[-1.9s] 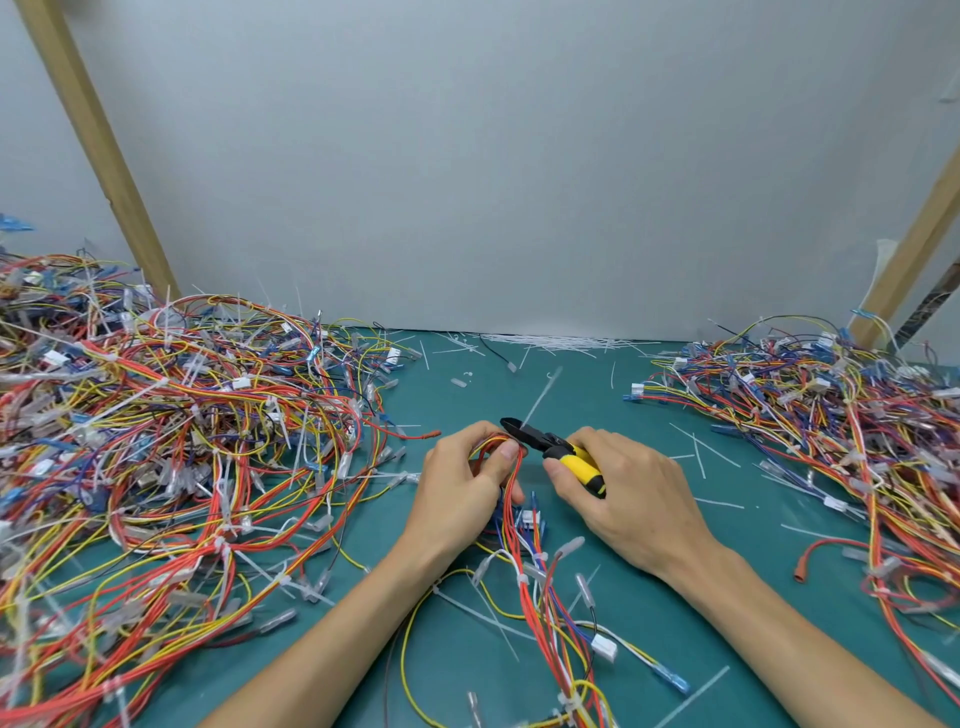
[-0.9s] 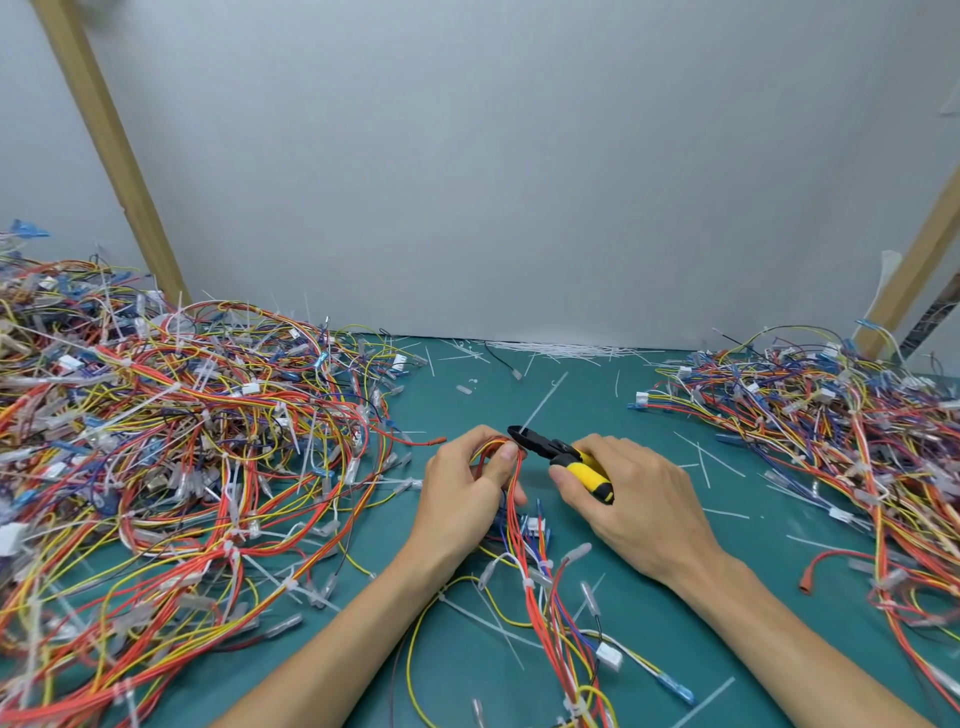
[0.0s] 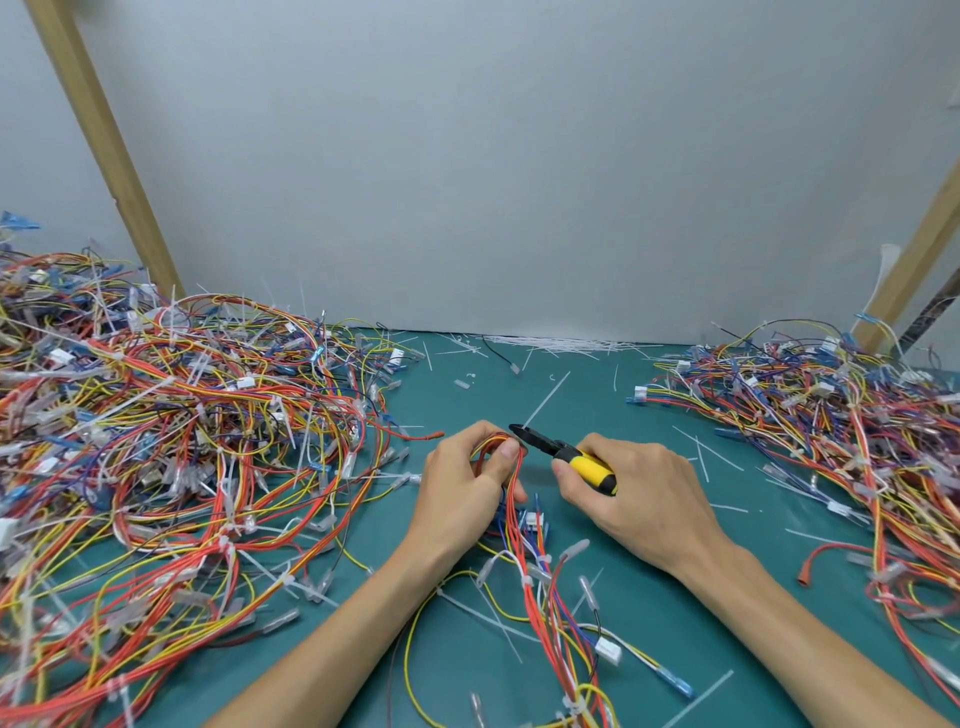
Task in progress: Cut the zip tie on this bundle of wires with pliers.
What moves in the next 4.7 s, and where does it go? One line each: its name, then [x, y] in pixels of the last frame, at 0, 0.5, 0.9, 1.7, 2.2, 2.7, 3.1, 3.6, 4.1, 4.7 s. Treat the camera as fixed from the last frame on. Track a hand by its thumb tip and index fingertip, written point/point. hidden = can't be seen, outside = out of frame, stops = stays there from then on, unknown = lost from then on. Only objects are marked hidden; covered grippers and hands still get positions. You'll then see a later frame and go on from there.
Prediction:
yellow and black cutting pliers: [574, 459] [576, 458] [574, 459] [575, 459] [621, 419] [616, 427] [628, 421] [639, 427] [546, 481] [677, 417]
red and yellow wire harness: [542, 597] [541, 596] [541, 597] [541, 596] [564, 592] [573, 595] [572, 597] [557, 614] [537, 607] [645, 624]
left hand: [509, 443]/[519, 457] [510, 442]/[519, 459] [511, 442]/[519, 459] [510, 441]/[519, 458] [516, 433]/[524, 436] [506, 434]/[527, 432] [507, 437]/[527, 430] [507, 395]/[523, 409] [487, 405]/[484, 405] [504, 453]/[479, 495]
right hand: [560, 469]/[593, 479] [560, 470]/[600, 483] [560, 471]/[602, 485] [558, 469]/[595, 481] [607, 418]/[606, 433] [623, 407]/[594, 439] [634, 391]/[601, 429] [605, 436]/[597, 433] [528, 553]/[564, 519] [621, 433]/[634, 422]

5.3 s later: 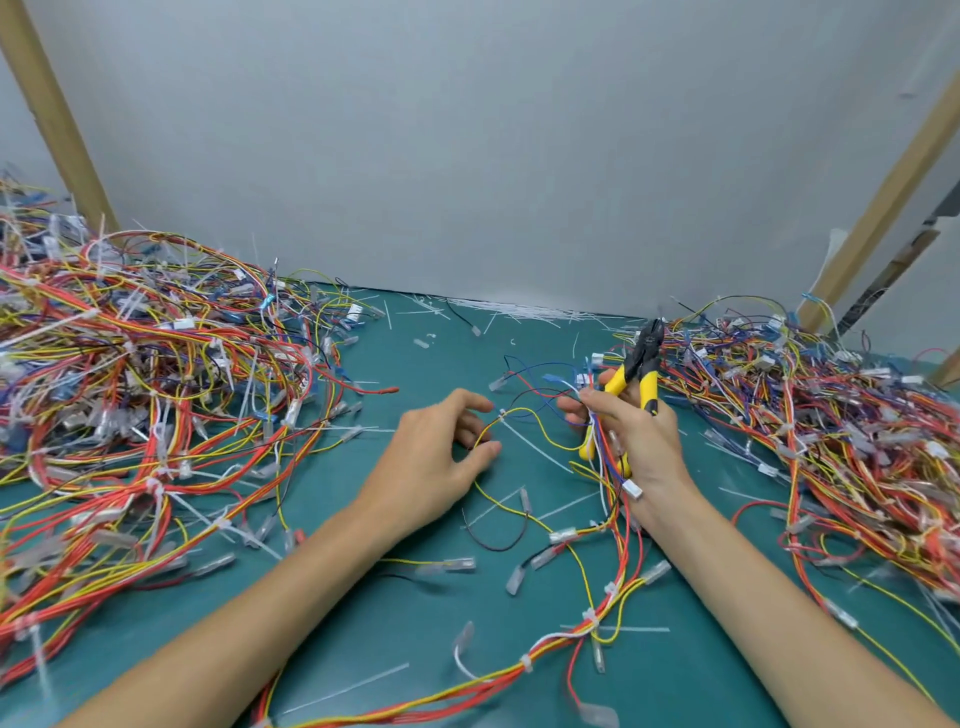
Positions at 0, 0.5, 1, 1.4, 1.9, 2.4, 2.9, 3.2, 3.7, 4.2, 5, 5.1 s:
yellow and black cutting pliers: [631, 381] [616, 381] [616, 383] [615, 386] [602, 386] [598, 389] [620, 378] [600, 384] [606, 375] [561, 398] [536, 410] [535, 411]
red and yellow wire harness: [607, 578] [598, 559] [599, 551] [601, 557] [599, 548] [593, 546] [588, 536] [588, 535] [590, 535] [585, 537] stops
left hand: [494, 443]/[493, 411] [428, 409]/[466, 402] [476, 425]/[476, 414] [486, 413]/[477, 424] [468, 397]/[471, 424] [450, 376]/[448, 421] [433, 371]/[441, 413] [438, 371]/[445, 415] [440, 376]/[405, 424] [440, 373]/[403, 421] [414, 370]/[440, 393] [416, 371]/[443, 388]
right hand: [577, 395]/[591, 382] [564, 401]/[578, 388] [564, 401]/[576, 391] [563, 405]/[574, 393] [561, 407]/[567, 398] [571, 391]/[567, 400] [632, 360]/[596, 378] [608, 358]/[573, 399] [588, 379]/[580, 378] [546, 424]/[556, 374] [534, 437]/[535, 378] [532, 439]/[533, 380]

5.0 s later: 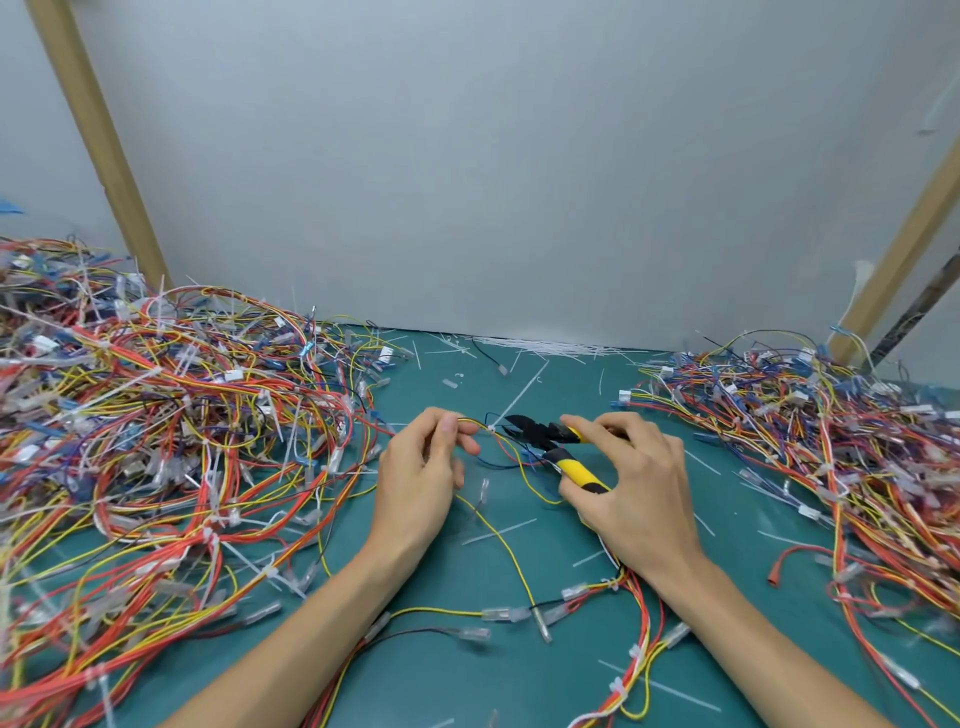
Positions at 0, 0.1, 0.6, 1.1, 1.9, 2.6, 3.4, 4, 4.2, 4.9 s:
yellow and black cutting pliers: [567, 452] [565, 454] [563, 458] [564, 463] [561, 468] [565, 472] [563, 471] [576, 465] [579, 471] [577, 475]
left hand: [447, 415]/[472, 437] [449, 416]/[475, 433] [464, 422]/[487, 445] [481, 428]/[491, 432] [482, 439]/[482, 453] [489, 442]/[497, 460] [488, 440]/[495, 464] [490, 443]/[493, 467] [495, 444]/[492, 470] [496, 450]/[494, 473]
right hand: [565, 480]/[565, 421] [564, 481]/[563, 422] [561, 483]/[558, 430] [558, 483]/[554, 440] [559, 482]/[553, 441] [562, 488]/[571, 474] [555, 499]/[576, 482] [540, 476]/[544, 445] [557, 494]/[580, 476] [569, 495]/[588, 480]

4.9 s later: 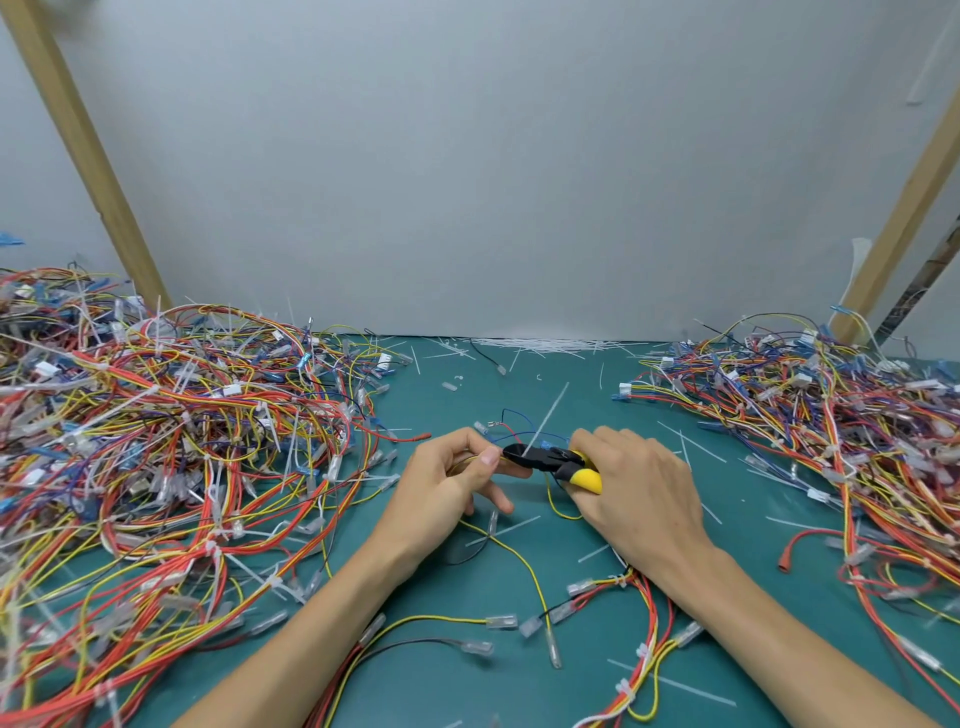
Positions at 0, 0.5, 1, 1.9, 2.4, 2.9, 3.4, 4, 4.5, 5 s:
yellow and black cutting pliers: [573, 468] [570, 465] [572, 469] [641, 451] [648, 467] stops
red and yellow wire harness: [627, 585] [624, 587] [624, 587] [627, 577] [626, 580] [587, 542] [575, 544] [578, 529] [596, 522] [622, 522]
left hand: [494, 449]/[493, 471] [487, 445]/[491, 468] [492, 446]/[491, 472] [482, 439]/[484, 462] [468, 431]/[477, 450] [474, 432]/[489, 448] [488, 433]/[514, 434] [500, 437]/[532, 431] [586, 543]/[601, 528] [601, 644]/[655, 608]
right hand: [571, 491]/[589, 474] [563, 482]/[578, 463] [559, 478]/[586, 474] [609, 440]/[640, 429] [571, 465]/[602, 498] [582, 418]/[574, 397] [590, 388]/[570, 381] [607, 374]/[598, 357] [628, 358]/[628, 344] [637, 369]/[638, 346]

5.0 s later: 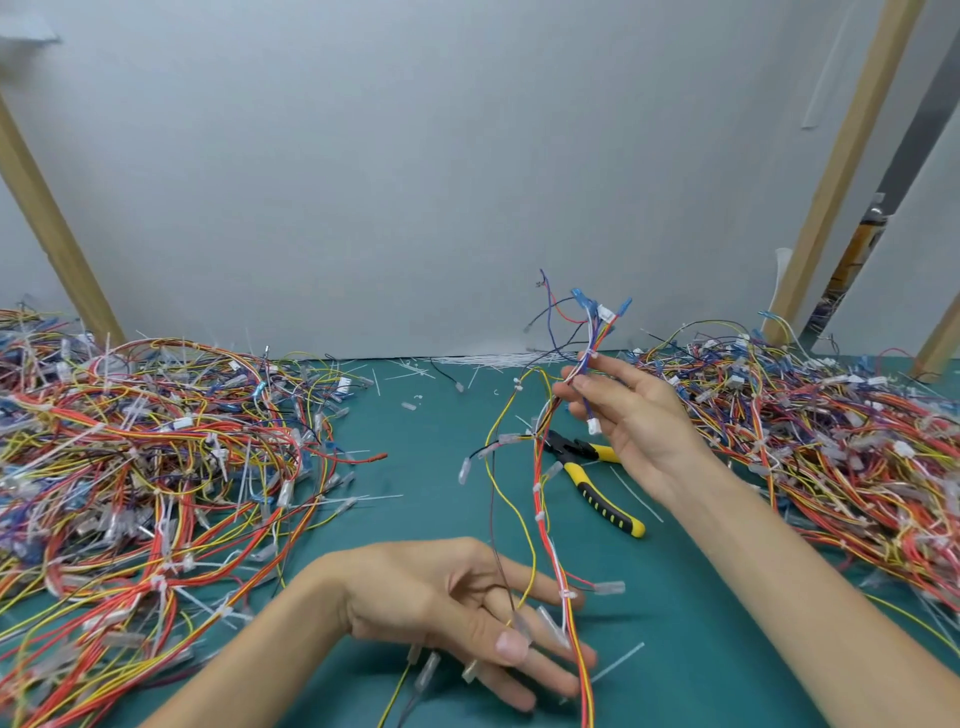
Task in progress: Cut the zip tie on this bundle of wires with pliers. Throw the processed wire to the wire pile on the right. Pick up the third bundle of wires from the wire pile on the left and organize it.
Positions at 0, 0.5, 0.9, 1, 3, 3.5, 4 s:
red and yellow wire harness: [543, 525] [565, 531] [635, 504] [658, 493] [679, 434] stops
red and yellow wire harness: hidden hidden hidden [189, 423] [189, 423] [183, 423] [266, 287]
left hand: [533, 643]/[589, 606] [576, 613]/[602, 613] [628, 572]/[645, 534] [618, 568]/[633, 519] [400, 477]/[415, 458] unknown
right hand: [573, 380]/[574, 359] [573, 392]/[584, 373] [608, 341]/[607, 324] [618, 325]/[615, 309] [293, 415]/[281, 419] [186, 448]/[205, 424] [316, 258]/[318, 253]

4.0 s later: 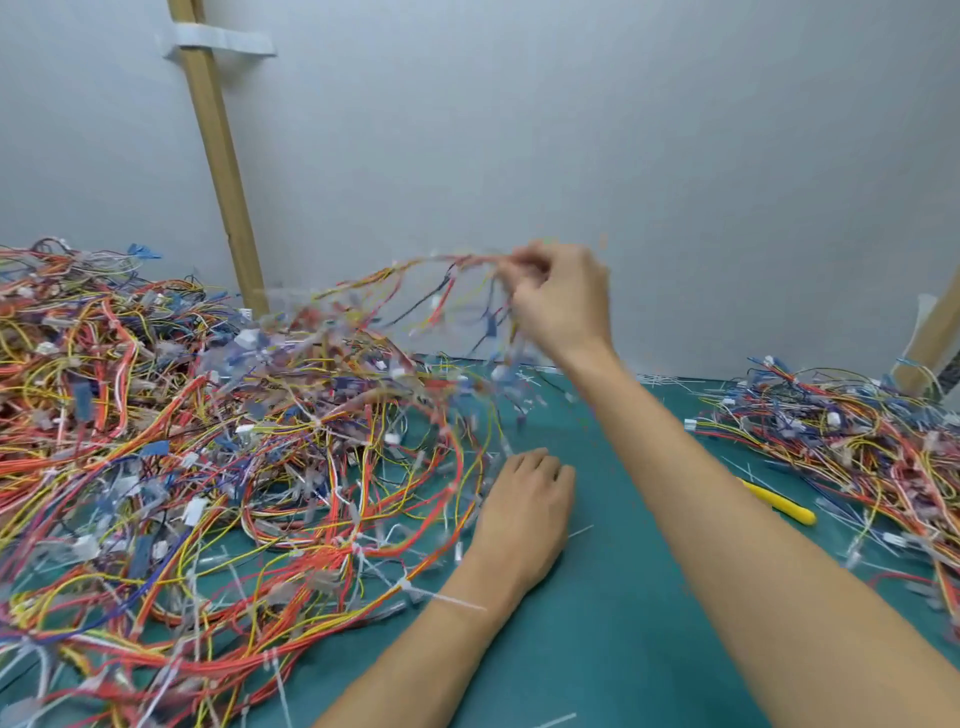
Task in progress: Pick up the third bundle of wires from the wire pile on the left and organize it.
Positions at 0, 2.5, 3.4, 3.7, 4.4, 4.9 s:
red and yellow wire harness: [413, 285] [651, 449] [599, 455] [590, 464] [571, 470] [561, 473]
left hand: [553, 512]/[561, 502] [391, 405]/[412, 399] [558, 449]/[565, 448] [546, 442]/[554, 447] [527, 477]/[517, 500] [494, 441]/[544, 432]
right hand: [501, 266]/[499, 261] [643, 349]/[623, 354] [563, 468]/[545, 462] [638, 459]/[627, 465] [637, 493]/[662, 512] [701, 487]/[698, 450]

